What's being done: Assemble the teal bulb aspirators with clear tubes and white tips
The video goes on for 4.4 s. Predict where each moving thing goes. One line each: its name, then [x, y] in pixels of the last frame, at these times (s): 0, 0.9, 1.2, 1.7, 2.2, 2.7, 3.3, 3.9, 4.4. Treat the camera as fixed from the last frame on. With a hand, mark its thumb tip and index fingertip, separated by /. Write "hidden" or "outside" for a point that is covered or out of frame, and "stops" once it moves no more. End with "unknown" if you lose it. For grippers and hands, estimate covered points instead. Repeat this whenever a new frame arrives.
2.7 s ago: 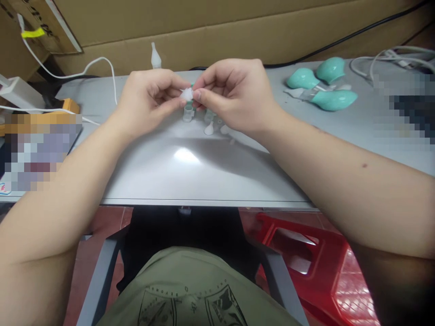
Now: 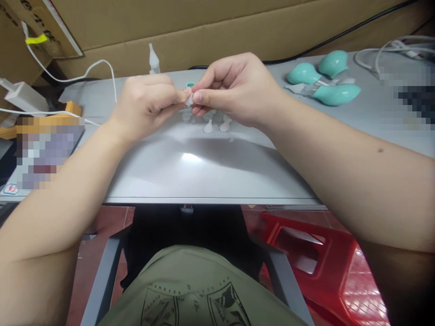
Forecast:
white nozzle tip: [189, 99] [185, 91] [179, 124] [184, 127] stops
clear plastic tube: [187, 115] [187, 115] [187, 115] [187, 115] [188, 111] [175, 87] [183, 88] stops
left hand: [186, 98]/[177, 108] [187, 94]/[184, 96] [184, 126]/[176, 127] [188, 115]/[187, 108] [185, 115]/[188, 108] [185, 73]/[178, 72] [187, 83]/[191, 75] stops
right hand: [183, 103]/[195, 98] [186, 91]/[188, 98] [199, 106]/[199, 114] [192, 117]/[194, 118] [197, 115]/[194, 122] [195, 90]/[193, 97] [190, 84]/[189, 82] [188, 86]/[190, 84] [185, 88]/[193, 88]

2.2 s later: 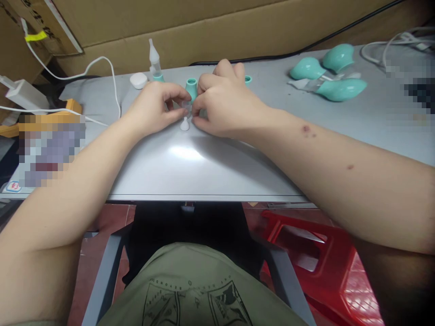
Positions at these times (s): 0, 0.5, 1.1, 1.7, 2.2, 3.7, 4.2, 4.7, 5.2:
clear plastic tube: [188, 108] [175, 84] [183, 84] [184, 86] [184, 86] [188, 93] [192, 95] stops
left hand: [186, 112]/[189, 105] [185, 69]/[179, 68] [188, 79]/[192, 71] [188, 79]/[194, 71] [187, 81]/[193, 69] [190, 88]/[194, 81] [192, 95]/[197, 83] [191, 89]/[195, 70] [194, 100]/[198, 75]
right hand: [198, 112]/[195, 119] [196, 86]/[194, 93] [190, 80]/[189, 78] [189, 82]/[191, 80] [186, 84]/[193, 84] [190, 103]/[189, 95] [191, 103]/[189, 99] [185, 105]/[190, 91] [192, 101]/[199, 96]

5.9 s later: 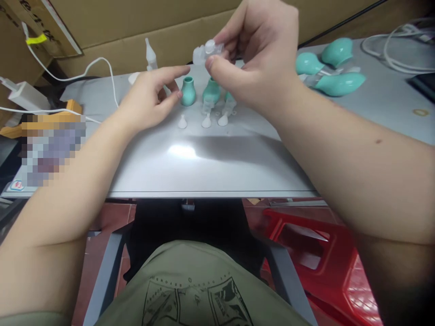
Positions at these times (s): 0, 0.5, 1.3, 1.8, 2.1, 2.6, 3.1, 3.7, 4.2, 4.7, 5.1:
clear plastic tube: [207, 53] [210, 48] [196, 74] [194, 77] [193, 73] [193, 74] [191, 77] [192, 80] [191, 92] [190, 89] [189, 87]
teal bulb: [188, 91] [188, 93] [176, 104] [179, 103] [171, 92] [167, 89] [169, 89] [171, 89] [171, 97] [169, 95] [168, 92]
left hand: [186, 99]/[189, 72] [180, 102]/[192, 83] [186, 108]/[172, 96] [190, 105]/[181, 99] [189, 93]/[176, 84] [186, 98]/[182, 90] [183, 97]/[180, 89] [185, 94]/[180, 90] [186, 106]/[182, 93] [192, 105]/[182, 92] [188, 95]/[183, 90]
right hand: [212, 62]/[221, 52] [212, 57]/[225, 49] [189, 81]/[204, 69] [190, 84]/[201, 78] [192, 81]/[200, 70] [190, 84]/[201, 72] [191, 90]/[197, 74] [185, 97]/[200, 77] [185, 109]/[199, 90] [178, 111]/[198, 91] [180, 103]/[197, 88]

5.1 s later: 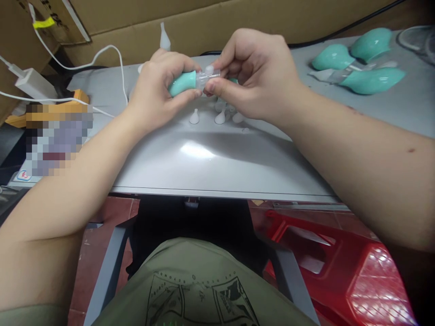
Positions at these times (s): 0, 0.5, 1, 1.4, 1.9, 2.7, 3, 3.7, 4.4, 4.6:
white nozzle tip: [194, 117] [194, 117] [194, 117] [194, 117] [194, 120] [212, 71] [210, 72] [207, 77] [208, 80] [208, 82]
clear plastic tube: [207, 78] [207, 78] [206, 85] [198, 73] [185, 70] [192, 75] [192, 76] [191, 79] stops
teal bulb: [182, 83] [182, 83] [184, 90] [174, 81] [165, 79] [171, 83] [171, 83] [172, 85] stops
left hand: [204, 87]/[198, 81] [210, 91]/[202, 80] [212, 98]/[206, 82] [205, 89]/[190, 80] [194, 79]/[181, 76] [203, 87]/[193, 83] [202, 89]/[191, 84] [207, 93]/[193, 87] [208, 96]/[197, 90] [210, 97]/[196, 90]
right hand: [197, 95]/[215, 79] [195, 99]/[215, 81] [201, 100]/[211, 92] [198, 90]/[200, 78] [196, 124]/[196, 125] [198, 88]/[207, 68] [204, 82]/[201, 70] [206, 84]/[195, 77] [207, 84]/[199, 84] [208, 82]/[201, 82]

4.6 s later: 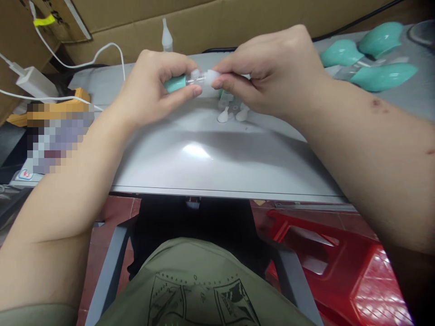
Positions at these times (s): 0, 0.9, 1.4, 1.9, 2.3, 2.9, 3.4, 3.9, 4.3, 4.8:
white nozzle tip: [211, 79] [211, 82] [206, 53] [201, 26] [201, 38] [205, 34] stops
clear plastic tube: [196, 79] [199, 83] [198, 66] [197, 49] [199, 57] stops
teal bulb: [175, 84] [180, 90] [188, 82] [195, 76] [200, 81] [201, 89] stops
white nozzle tip: [224, 115] [224, 115] [224, 115] [224, 115] [224, 115] [224, 115] [223, 115] [206, 114] [205, 85] [212, 67]
left hand: [214, 94]/[198, 87] [201, 94]/[195, 88] unknown
right hand: [212, 79]/[204, 80] [215, 51]/[209, 68] [231, 46]/[226, 37] [235, 57]/[223, 62] [233, 65]/[221, 71] [240, 83]/[232, 89] [235, 112]/[228, 114] unknown

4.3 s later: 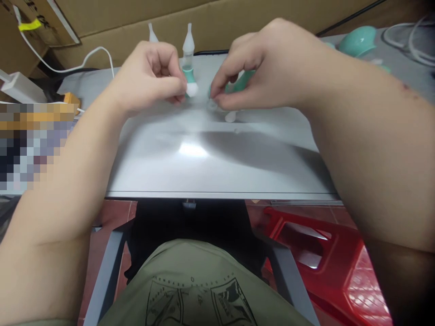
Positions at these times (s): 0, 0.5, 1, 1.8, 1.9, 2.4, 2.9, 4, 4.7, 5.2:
white nozzle tip: [191, 89] [197, 71] [197, 76] [197, 71] [198, 72] [199, 69] [202, 74] [207, 75] [188, 117] [188, 117]
clear plastic tube: [213, 104] [213, 104] [213, 104] [213, 104] [213, 104] [213, 104] [213, 104] [213, 104] [212, 100] [206, 88]
left hand: [196, 93]/[180, 90] [198, 78]/[175, 71] [217, 89]/[209, 74] [216, 86]/[205, 62] [215, 85]/[204, 66] [211, 84]/[202, 71] [216, 81]/[198, 81] [218, 73]/[207, 86] [187, 121]/[187, 121] [205, 103]/[216, 84]
right hand: [224, 101]/[214, 102] [206, 76]/[203, 71] [206, 75]/[200, 68] [200, 69]/[203, 69] [199, 71]/[203, 71] [209, 66]/[204, 68] [197, 76]/[212, 64] [211, 74]/[219, 61] [218, 102]/[214, 97] [213, 85]/[205, 80]

